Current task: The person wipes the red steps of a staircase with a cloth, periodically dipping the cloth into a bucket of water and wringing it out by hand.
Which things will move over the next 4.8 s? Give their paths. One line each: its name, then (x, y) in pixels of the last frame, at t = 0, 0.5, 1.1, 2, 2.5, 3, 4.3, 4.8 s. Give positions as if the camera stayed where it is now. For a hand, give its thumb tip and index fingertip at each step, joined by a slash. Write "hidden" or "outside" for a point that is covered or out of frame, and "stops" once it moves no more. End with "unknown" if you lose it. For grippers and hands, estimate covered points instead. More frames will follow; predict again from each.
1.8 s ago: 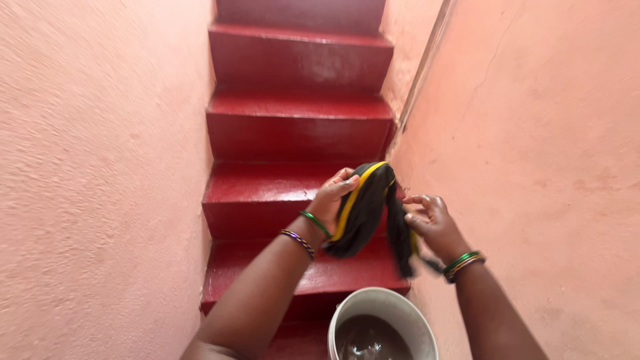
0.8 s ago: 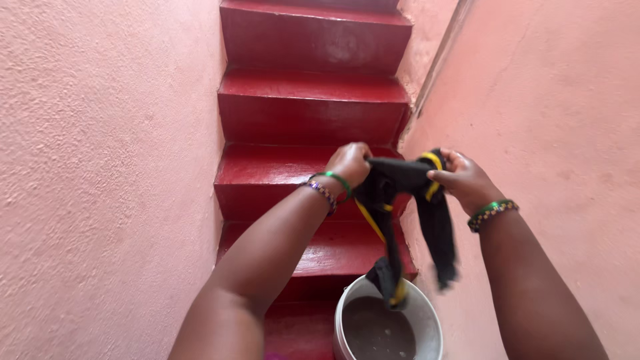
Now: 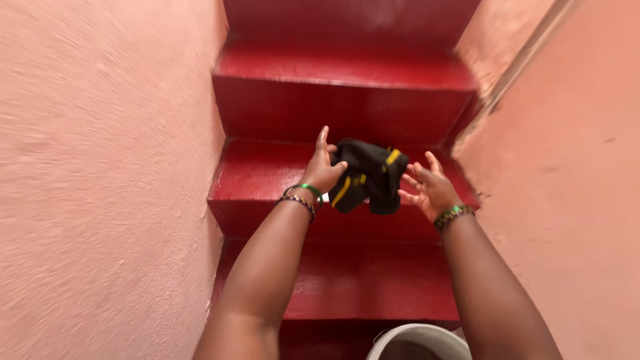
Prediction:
black cloth with yellow stripes: (368, 175) (343, 166) (395, 173) (237, 221) (261, 211) (414, 191) (377, 208) (435, 217)
left hand: (344, 161)/(329, 130) (271, 180)/(260, 166) (274, 208)/(267, 192) (283, 233)/(262, 216) (265, 241)/(269, 228) (319, 194)/(310, 179) (322, 183)/(318, 179) (321, 183)/(318, 180)
right hand: (418, 169)/(429, 157) (315, 184)/(330, 160) (379, 174)/(392, 158) (236, 221)/(227, 210) (255, 243)/(246, 225) (404, 191)/(417, 182) (357, 219)/(377, 217) (442, 217)/(447, 207)

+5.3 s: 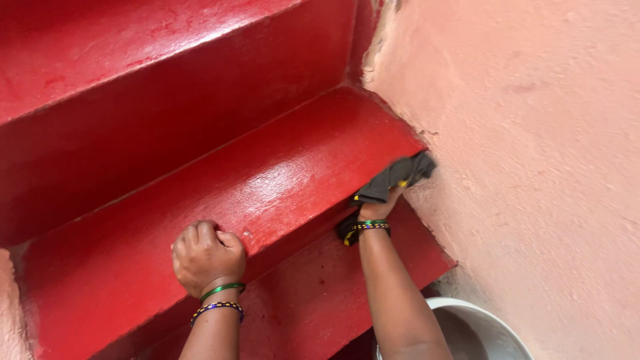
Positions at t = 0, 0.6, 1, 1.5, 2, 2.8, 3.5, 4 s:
black cloth with yellow stripes: (390, 182) (325, 236) (361, 221) (362, 227) (281, 279) outside outside (166, 337)
left hand: (217, 232)/(212, 227) (210, 230)/(204, 224) (210, 229)/(205, 225) (208, 235)/(200, 230) (201, 254)/(192, 241) outside outside outside
right hand: (399, 185)/(392, 169) (388, 215)/(386, 202) (342, 226)/(351, 214) (380, 213)/(387, 196) (249, 308)/(246, 288) outside outside outside

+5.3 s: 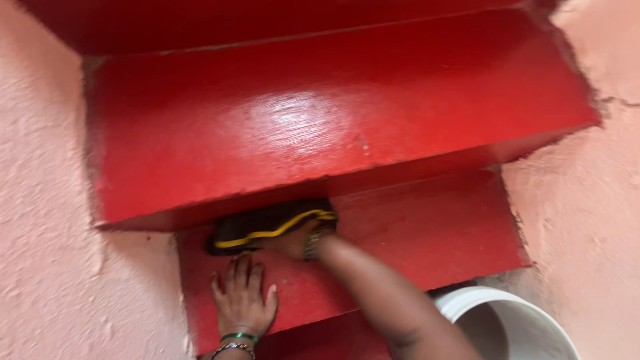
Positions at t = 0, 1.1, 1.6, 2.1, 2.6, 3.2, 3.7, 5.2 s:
black cloth with yellow stripes: (272, 224) (450, 169) (334, 195) (410, 196) (313, 233) (197, 239) (223, 288) (289, 272)
left hand: (272, 287)/(256, 262) (268, 279)/(253, 252) (266, 283)/(251, 259) (269, 285)/(252, 260) (231, 297)/(210, 287) (240, 304)/(201, 287) outside/(183, 346) (237, 282)/(225, 266)
right hand: (253, 244)/(250, 217) (423, 157)/(442, 139) (336, 197)/(321, 182) (390, 214)/(409, 183) (297, 239)/(310, 222) (195, 264)/(173, 235) (220, 331)/(204, 319) (286, 322)/(282, 282)

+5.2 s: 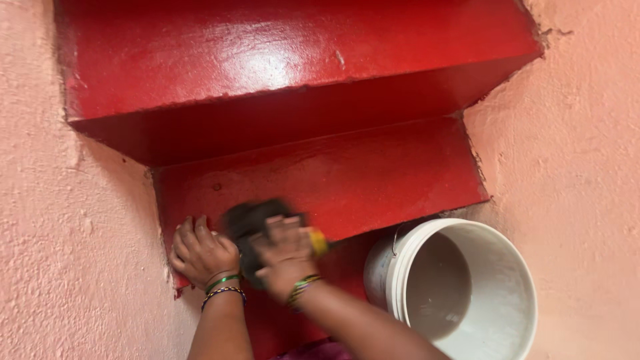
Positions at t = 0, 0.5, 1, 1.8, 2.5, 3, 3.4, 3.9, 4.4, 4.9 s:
black cloth with yellow stripes: (265, 228) (394, 150) (186, 188) (326, 204) (436, 138) (438, 133) (457, 178) (405, 192) (436, 146) (364, 150)
left hand: (213, 235)/(201, 219) (219, 238)/(204, 225) (212, 235)/(185, 224) (326, 213)/(305, 195) (362, 209)/(349, 188) (362, 210)/(349, 189) (365, 209)/(353, 187) (365, 213)/(352, 191) (357, 215)/(343, 197) (355, 215)/(341, 191)
right hand: (262, 275)/(258, 238) (366, 159)/(384, 138) (189, 211)/(172, 197) (342, 238)/(324, 197) (430, 151)/(442, 129) (426, 140)/(447, 122) (456, 203)/(467, 176) (409, 215)/(415, 191) (469, 157)/(474, 114) (361, 180)/(346, 160)

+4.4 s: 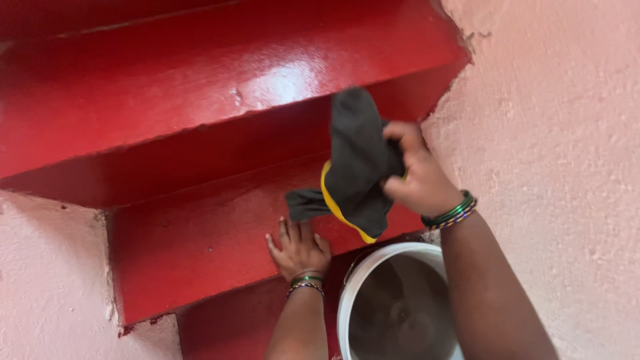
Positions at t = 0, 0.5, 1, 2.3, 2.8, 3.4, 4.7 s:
black cloth with yellow stripes: (355, 168) (310, 172) (417, 178) (255, 200) (408, 167) (174, 203) (277, 263)
white plastic bucket: (405, 305) (405, 305) (405, 305) (405, 305) (405, 305) (405, 305) (412, 280)
left hand: (314, 237)/(300, 219) (310, 237)/(294, 214) (316, 238)/(301, 214) (171, 267)/(153, 252) (173, 264)/(155, 253) (143, 266)/(121, 256) (354, 268)/(336, 246)
right hand: (389, 177)/(390, 131) (311, 202)/(294, 182) (404, 205)/(403, 176) (236, 227)/(228, 204) (389, 186)/(403, 157) (133, 263)/(118, 243) (467, 298)/(490, 262)

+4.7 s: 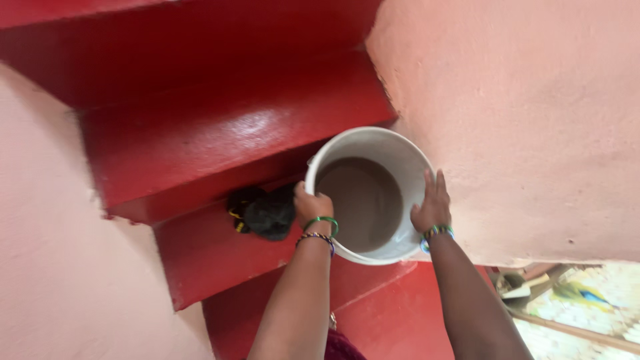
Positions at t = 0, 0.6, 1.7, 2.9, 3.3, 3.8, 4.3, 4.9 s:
black cloth with yellow stripes: (263, 212) (263, 212) (263, 212) (263, 212) (263, 212) (263, 212) (263, 212) (208, 87)
white plastic bucket: (370, 196) (379, 195) (451, 272) (499, 269) (532, 243) (532, 243) hidden hidden
left hand: (322, 192)/(307, 180) (316, 191)/(310, 181) (342, 276)/(336, 261) (433, 251)/(428, 236) (444, 263)/(430, 239) (263, 168)/(249, 154) (234, 145)/(222, 129) (137, 156)/(118, 147)
right hand: (416, 206)/(428, 172) (440, 202)/(443, 187) (518, 279)/(519, 250) (523, 319)/(553, 311) (464, 285)/(478, 255) (388, 201)/(382, 182) (298, 120)/(310, 95) (214, 70)/(225, 46)

